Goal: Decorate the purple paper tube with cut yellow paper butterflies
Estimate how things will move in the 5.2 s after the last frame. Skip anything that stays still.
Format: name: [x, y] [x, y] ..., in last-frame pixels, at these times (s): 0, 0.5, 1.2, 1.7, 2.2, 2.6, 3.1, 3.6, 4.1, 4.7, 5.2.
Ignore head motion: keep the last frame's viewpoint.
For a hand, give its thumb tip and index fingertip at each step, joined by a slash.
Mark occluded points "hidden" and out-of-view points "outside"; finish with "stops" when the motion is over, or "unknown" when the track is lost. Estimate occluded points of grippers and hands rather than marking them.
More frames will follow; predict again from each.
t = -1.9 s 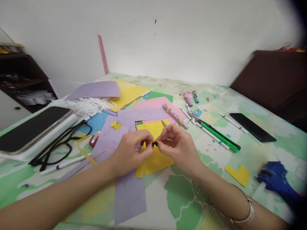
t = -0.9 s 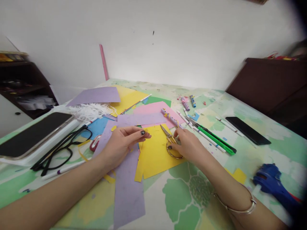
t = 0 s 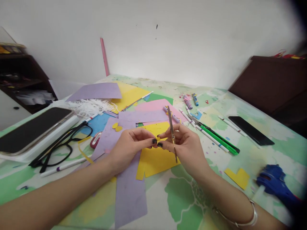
gold-handled scissors: [173, 135] [181, 130] [172, 134] [168, 138] [171, 137] [162, 147] stops
small folded yellow paper piece: [157, 139] [157, 141] [157, 138] [158, 145] [157, 143] [151, 133] [152, 133] [152, 134] [151, 134] [149, 135] hidden
left hand: [158, 141]/[156, 140] [157, 141]/[154, 141] [158, 140]/[155, 140] [155, 146]/[157, 148] [155, 142]/[154, 144] [153, 132]/[153, 133] [152, 131]/[153, 133] [152, 131]/[152, 134] [152, 133]/[153, 134] [150, 134]/[151, 135] [147, 136]/[150, 136]
right hand: [157, 143]/[167, 135] [168, 136]/[178, 130] [158, 140]/[168, 137] [161, 147]/[165, 139] [160, 143]/[163, 142] [149, 154]/[167, 155] [147, 154]/[166, 154] [148, 152]/[167, 154] [147, 153]/[167, 154] [148, 155]/[169, 156] [149, 157]/[170, 157]

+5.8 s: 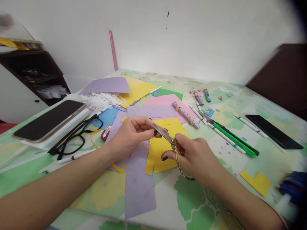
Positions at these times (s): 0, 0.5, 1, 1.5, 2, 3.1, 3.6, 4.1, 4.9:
gold-handled scissors: [175, 144] [175, 144] [183, 135] [183, 135] [184, 139] [176, 145] stops
left hand: [158, 132]/[160, 132] [158, 132]/[161, 131] [162, 133]/[166, 136] [163, 139]/[170, 142] [166, 143]/[166, 148] [165, 133]/[168, 134] [165, 134]/[170, 134] [164, 135]/[169, 135] [162, 134]/[167, 134]
right hand: [160, 153]/[182, 153] [162, 148]/[184, 152] [170, 136]/[173, 143] [172, 139]/[174, 143] [169, 143]/[170, 146] [161, 151]/[181, 154] [162, 150]/[181, 154] [163, 146]/[181, 154] [164, 146]/[182, 155]

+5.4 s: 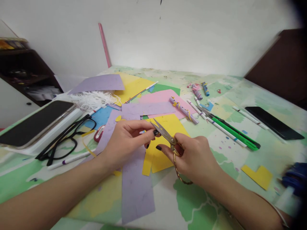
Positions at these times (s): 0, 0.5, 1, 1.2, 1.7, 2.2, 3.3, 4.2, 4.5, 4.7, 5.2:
gold-handled scissors: [174, 144] [174, 144] [174, 144] [174, 144] [177, 142] [179, 136] [181, 133] [172, 141] stops
small folded yellow paper piece: hidden hidden hidden hidden [157, 128] [164, 139] [163, 137] [161, 130] stops
left hand: [156, 132]/[160, 133] [155, 130]/[159, 131] [155, 130]/[159, 131] [156, 130]/[158, 131] [157, 128]/[158, 130] [161, 138]/[163, 142] [161, 136]/[161, 137] [161, 129]/[161, 128] stops
right hand: [160, 146]/[181, 153] [160, 147]/[181, 154] [159, 147]/[181, 154] [159, 147]/[182, 155] [162, 144]/[183, 152] [166, 144]/[167, 144] [164, 139]/[170, 141] [161, 146]/[175, 151] [160, 145]/[176, 150] [161, 145]/[177, 150] [162, 146]/[179, 152]

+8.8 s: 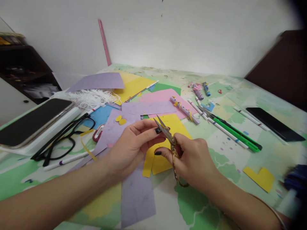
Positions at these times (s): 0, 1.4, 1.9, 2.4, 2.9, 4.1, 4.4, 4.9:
small folded yellow paper piece: [161, 129] [161, 129] [162, 129] [160, 130] [159, 130] [157, 127] stops

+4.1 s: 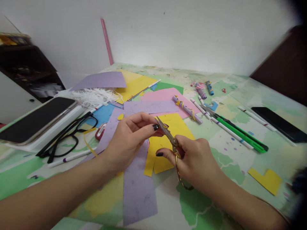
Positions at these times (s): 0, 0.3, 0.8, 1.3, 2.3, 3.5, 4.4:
gold-handled scissors: [175, 144] [179, 142] [178, 141] [177, 142] [177, 142] [188, 134] [179, 130]
small folded yellow paper piece: [159, 126] [158, 125] [159, 124] [161, 126] [162, 127] [164, 130] [169, 138]
left hand: [160, 125]/[161, 124] [159, 124]/[159, 125] [159, 125]/[159, 124] [162, 125]/[161, 123] [161, 125]/[162, 123] [168, 130]/[166, 132] [170, 138]/[171, 137]
right hand: [157, 149]/[180, 156] [160, 144]/[184, 154] [159, 147]/[183, 154] [157, 147]/[180, 154] [159, 144]/[181, 153] [196, 135]/[186, 123] [178, 136]/[170, 134]

